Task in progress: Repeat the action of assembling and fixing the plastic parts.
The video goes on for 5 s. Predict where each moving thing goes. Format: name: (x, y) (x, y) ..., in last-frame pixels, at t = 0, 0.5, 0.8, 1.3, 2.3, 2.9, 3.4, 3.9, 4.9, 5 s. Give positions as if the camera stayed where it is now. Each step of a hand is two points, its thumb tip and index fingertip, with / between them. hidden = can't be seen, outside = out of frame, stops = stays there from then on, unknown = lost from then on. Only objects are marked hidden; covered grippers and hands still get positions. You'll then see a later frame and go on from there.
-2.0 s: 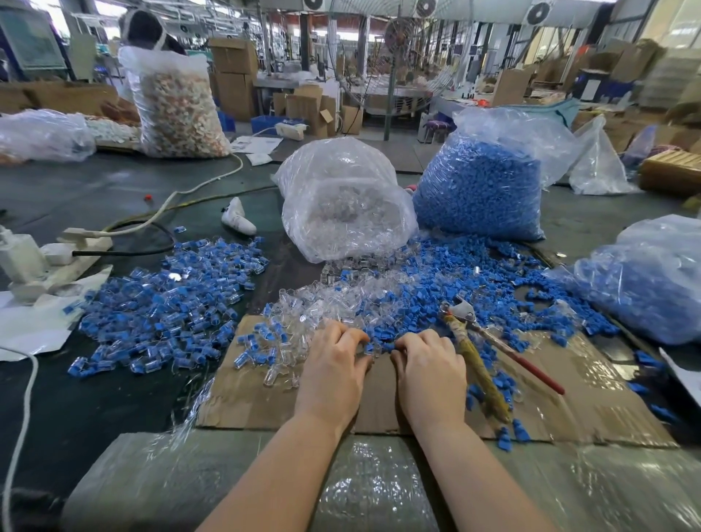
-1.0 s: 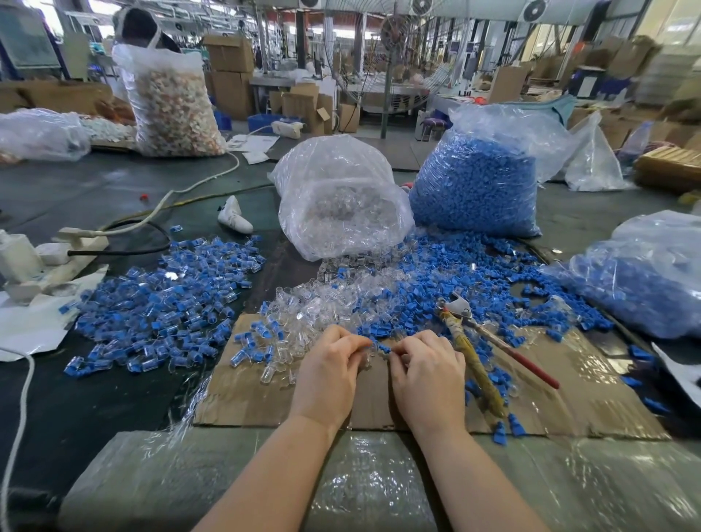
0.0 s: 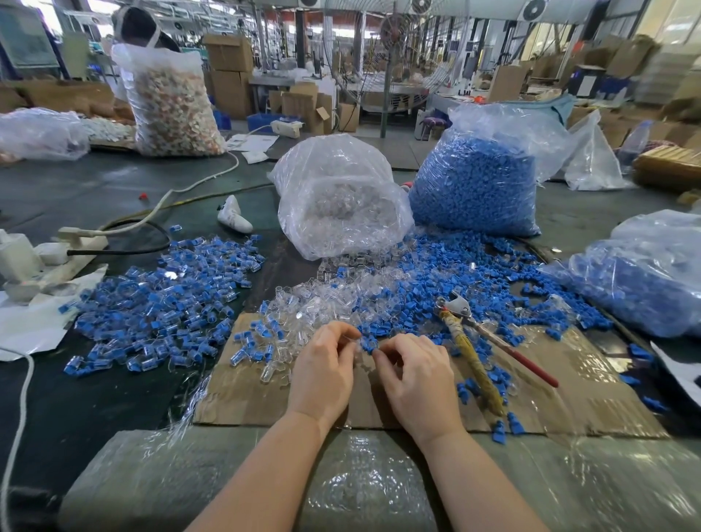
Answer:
pliers with red and yellow handles: (474, 342) (474, 342) (474, 342) (474, 342) (465, 335) (413, 329) (397, 348) (394, 349) (447, 328) (451, 332)
left hand: (353, 339)/(364, 333) (367, 350)/(375, 341) (362, 349)/(373, 339) (362, 348)/(373, 343) (367, 349)/(372, 343) (354, 316)/(355, 311) (344, 315)/(348, 311) (345, 317)/(348, 313) (260, 307)/(266, 297) (260, 312)/(267, 303)
right hand: (375, 351)/(380, 360) (375, 356)/(383, 366) (371, 357)/(378, 357) (370, 360)/(366, 347) (451, 341)/(500, 318) (404, 340)/(422, 359) (411, 381)/(407, 373) (405, 378)/(402, 376) (423, 336)/(459, 305) (427, 336)/(465, 306)

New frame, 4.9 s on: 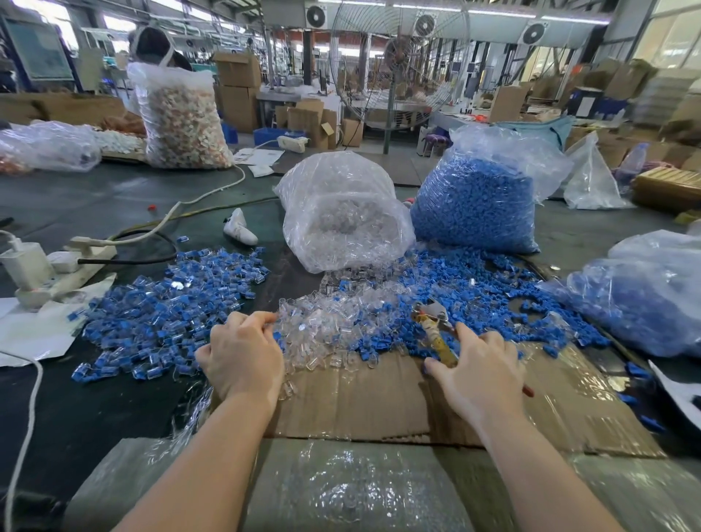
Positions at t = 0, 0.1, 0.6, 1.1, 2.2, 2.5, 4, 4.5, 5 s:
pliers with red and yellow handles: (445, 343) (448, 347) (457, 351) (461, 357) stops
small blue plastic insert: hidden hidden hidden hidden hidden (387, 361) (385, 362) (372, 363) (374, 367)
left hand: (264, 318)/(270, 309) (264, 323)/(270, 315) (358, 349)/(362, 329) (365, 356)/(367, 330) (376, 366)/(374, 349) (368, 365)/(370, 349) (369, 364)/(377, 347) (362, 360)/(369, 355) (368, 363)/(375, 363)
right hand: (422, 350)/(458, 321) (427, 350)/(464, 322) (438, 352)/(476, 325) (434, 357)/(468, 326) (388, 362)/(385, 355) (389, 366)/(384, 349) (393, 358)/(388, 358) (375, 364)/(380, 371) (370, 366)/(379, 375)

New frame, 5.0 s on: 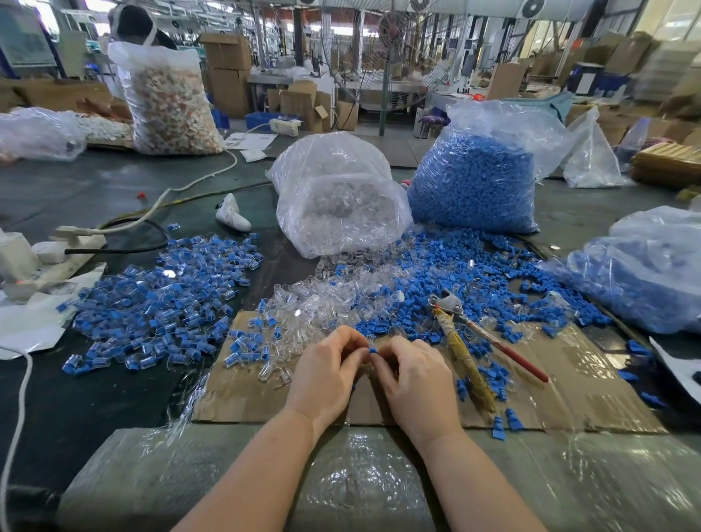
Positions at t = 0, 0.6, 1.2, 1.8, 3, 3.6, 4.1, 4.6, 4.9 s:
pliers with red and yellow handles: (466, 341) (466, 341) (466, 341) (434, 323) (396, 343) (397, 345) (395, 347) (428, 315) (449, 329)
left hand: (366, 347)/(373, 347) (368, 346)/(374, 346) (368, 348)/(371, 349) (362, 339)/(364, 336) (345, 313)/(348, 315) (348, 319)/(351, 319) (351, 318)/(354, 319) (302, 297)/(306, 298) (262, 311)/(266, 302)
right hand: (368, 350)/(378, 359) (361, 357)/(367, 345) (435, 329)/(466, 311) (430, 326)/(453, 332) (405, 379)/(405, 373) (406, 381)/(402, 377) (409, 374)/(400, 382) (413, 336)/(435, 312) (430, 336)/(463, 306)

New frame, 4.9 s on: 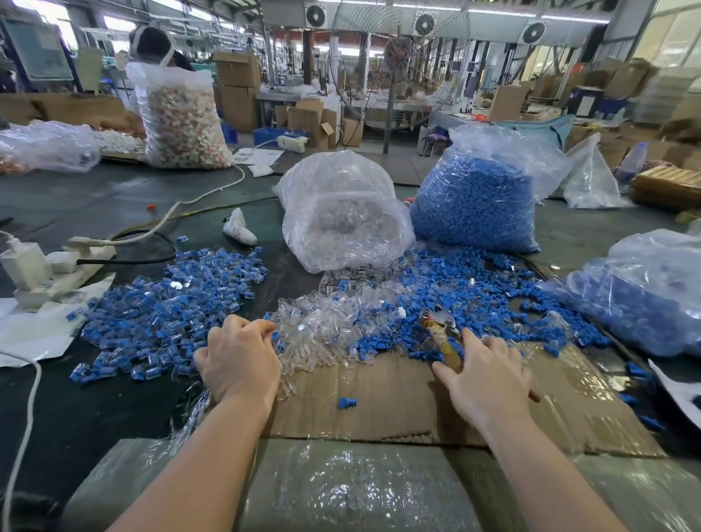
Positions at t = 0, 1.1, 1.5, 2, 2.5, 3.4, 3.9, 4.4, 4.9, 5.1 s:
pliers with red and yellow handles: (449, 348) (459, 360) stops
small blue plastic insert: hidden hidden hidden (387, 361) (384, 367) (374, 363) (372, 369) stops
left hand: (266, 324)/(271, 316) (362, 353)/(365, 336) (367, 357)/(370, 343) (370, 359)/(372, 346) (372, 360)/(375, 350) (361, 363)/(373, 353) (363, 368)/(371, 355) (362, 367)/(376, 359) stops
right hand: (431, 353)/(464, 324) (429, 351)/(412, 348) (432, 347)/(416, 346) (396, 363)/(386, 353) (391, 372)/(386, 362) (377, 367)/(381, 374) (373, 375)/(383, 386) (368, 378)/(372, 367) stops

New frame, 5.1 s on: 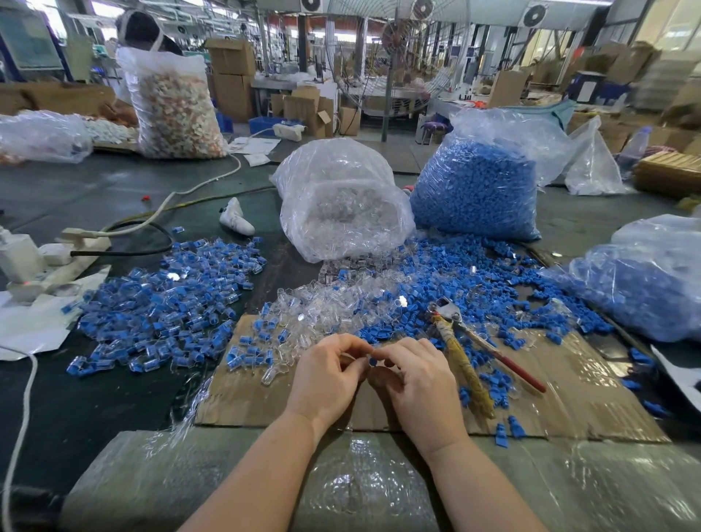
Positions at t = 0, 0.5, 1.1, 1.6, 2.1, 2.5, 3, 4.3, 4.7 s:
pliers with red and yellow handles: (464, 350) (464, 350) (464, 350) (464, 350) (464, 350) (464, 350) (456, 340) (400, 347) (401, 350)
small blue plastic insert: (372, 361) (372, 362) (373, 363) (373, 363) (373, 359) (372, 362) (371, 358) hidden (356, 323)
left hand: (366, 360)/(378, 353) (369, 361)/(378, 353) (369, 362)/(378, 352) (369, 361)/(378, 352) (372, 363)/(377, 353) (371, 362)/(377, 355) (366, 358)/(373, 351) (348, 323)/(350, 316) (350, 331)/(352, 322)
right hand: (367, 365)/(371, 357) (367, 365)/(370, 359) (369, 363)/(372, 361) (367, 364)/(372, 362) (375, 363)/(385, 374) (380, 353)/(386, 360) (454, 351)/(487, 337) (407, 376)/(406, 373) (409, 386)/(406, 380)

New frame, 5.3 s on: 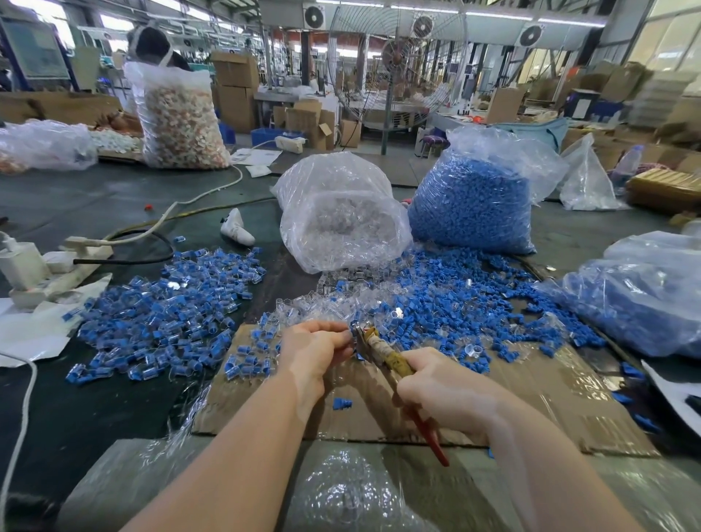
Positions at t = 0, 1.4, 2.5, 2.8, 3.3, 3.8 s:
pliers with red and yellow handles: (390, 358) (448, 355) stops
left hand: (347, 341)/(349, 332) (371, 385)/(364, 373) (356, 346)/(366, 330) (349, 343)/(351, 335) (349, 345)/(358, 341) (362, 351)/(369, 343)
right hand: (402, 392)/(398, 390) (428, 354)/(458, 325) (370, 363)/(369, 357) (346, 381)/(347, 374) (362, 354)/(352, 334) (376, 351)/(370, 353)

